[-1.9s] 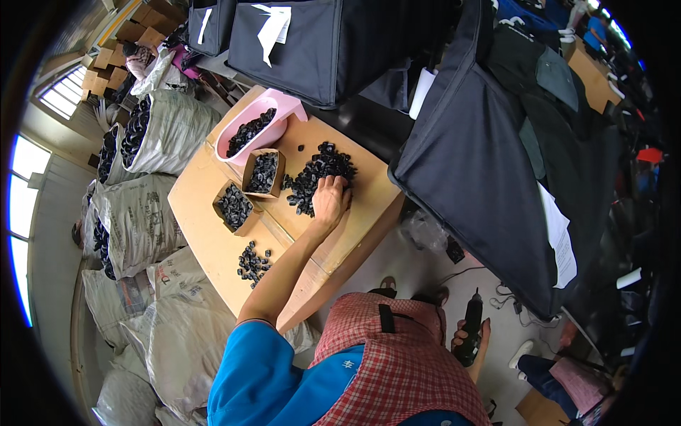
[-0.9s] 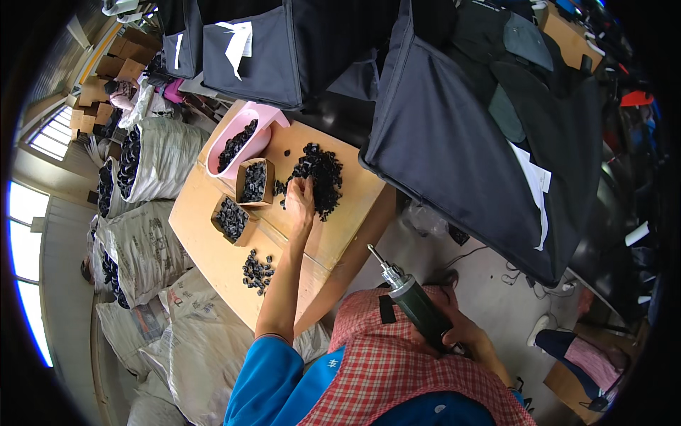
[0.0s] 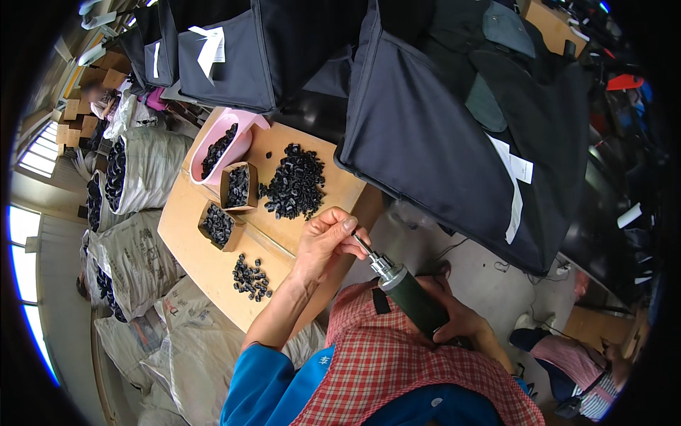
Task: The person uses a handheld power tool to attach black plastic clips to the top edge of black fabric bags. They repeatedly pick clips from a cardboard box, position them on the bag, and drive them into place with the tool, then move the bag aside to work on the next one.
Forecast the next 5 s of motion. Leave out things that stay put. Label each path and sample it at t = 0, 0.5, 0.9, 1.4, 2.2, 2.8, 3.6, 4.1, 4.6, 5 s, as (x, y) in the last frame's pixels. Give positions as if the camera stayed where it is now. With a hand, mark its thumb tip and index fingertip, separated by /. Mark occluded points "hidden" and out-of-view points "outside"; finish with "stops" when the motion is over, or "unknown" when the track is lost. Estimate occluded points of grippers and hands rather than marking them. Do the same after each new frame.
green electric screwdriver: (412, 297) (413, 294) (415, 293) (411, 290) (453, 293) (498, 321) (597, 298) (611, 257) (616, 237) (616, 227)
black fabric bag on stroller frame: (468, 133) (468, 133) (468, 133) (468, 133) (468, 133) (468, 133) (484, 85) (440, 88) (438, 95) (432, 92)
small black screw: (352, 233) (362, 239) (362, 236) (345, 221) (404, 174) hidden hidden hidden hidden hidden
black plastic clip: hidden hidden hidden hidden (409, 163) (595, 275) (627, 238) (637, 188) (638, 165) (635, 149)
left hand: (348, 218)/(352, 225) (361, 227)/(358, 233) (269, 151)/(267, 158) (259, 145)/(258, 152) (388, 177)/(398, 161) (615, 260)/(602, 234) (501, 200)/(504, 191) (494, 55)/(469, 58) (470, 39)/(460, 33) (428, 8)/(407, 12)
right hand: (424, 341)/(414, 278) (414, 348)/(415, 273) (419, 347)/(410, 271) (414, 344)/(408, 266) (449, 367)/(448, 263) (470, 378)/(516, 281) (578, 338)/(600, 273) (599, 301)/(607, 238) (611, 278)/(610, 218) (612, 269)/(612, 203)

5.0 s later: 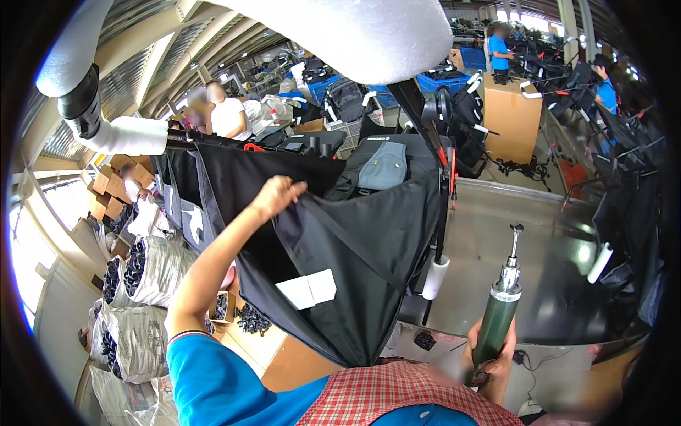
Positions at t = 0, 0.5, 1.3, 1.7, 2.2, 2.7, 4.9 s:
green electric screwdriver: (497, 322) (501, 317) (464, 166) (486, 180) (526, 180) (545, 201) (447, 319)
black fabric bag on stroller frame: (325, 250) (336, 239) (312, 219) (317, 241) (326, 237) (343, 243) (333, 240)
black plastic clip: (516, 227) (529, 220) (474, 15) (496, 8) (552, 11) hidden hidden
left hand: (303, 193)/(295, 197) (445, 126)/(432, 108) (487, 78)/(470, 108) (402, 188)/(435, 146) (419, 201)/(467, 108) (451, 179)/(498, 116) (413, 149)/(435, 131)
right hand: (482, 368)/(499, 296) (479, 365)/(505, 291) (482, 188)/(463, 135) (489, 259)/(479, 145) (526, 268)/(516, 143) (490, 294)/(559, 145) (410, 376)/(467, 279)

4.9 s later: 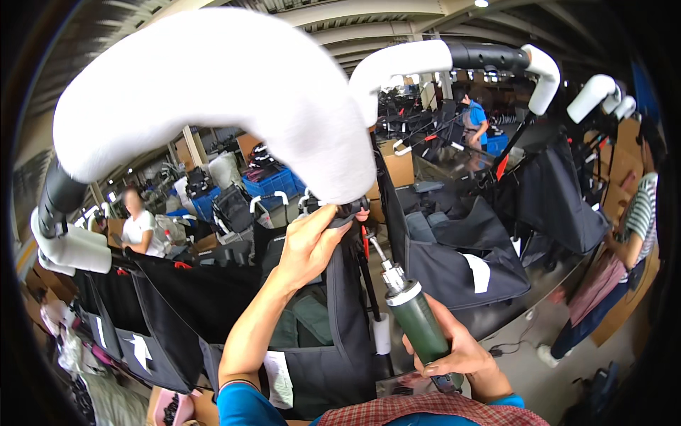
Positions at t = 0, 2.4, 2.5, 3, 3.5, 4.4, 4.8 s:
green electric screwdriver: (419, 325) (345, 376) (355, 373) (328, 376) (423, 397) (429, 308) (375, 224)
black fabric bag on stroller frame: (293, 325) (278, 339) (278, 339) (278, 339) (278, 339) (278, 339) (273, 340)
black plastic clip: hidden hidden hidden (205, 413) (354, 345) (400, 199) (365, 130)
left hand: (343, 224)/(355, 207) outside outside (197, 413)/(197, 410) (344, 343)/(346, 341) (378, 303)/(360, 271) (362, 269)/(335, 238)
right hand: (422, 376)/(415, 295) (344, 403)/(344, 355) (347, 397)/(355, 350) (349, 416)/(324, 355) outside/(406, 376) (425, 337)/(430, 275) (349, 254)/(391, 200)

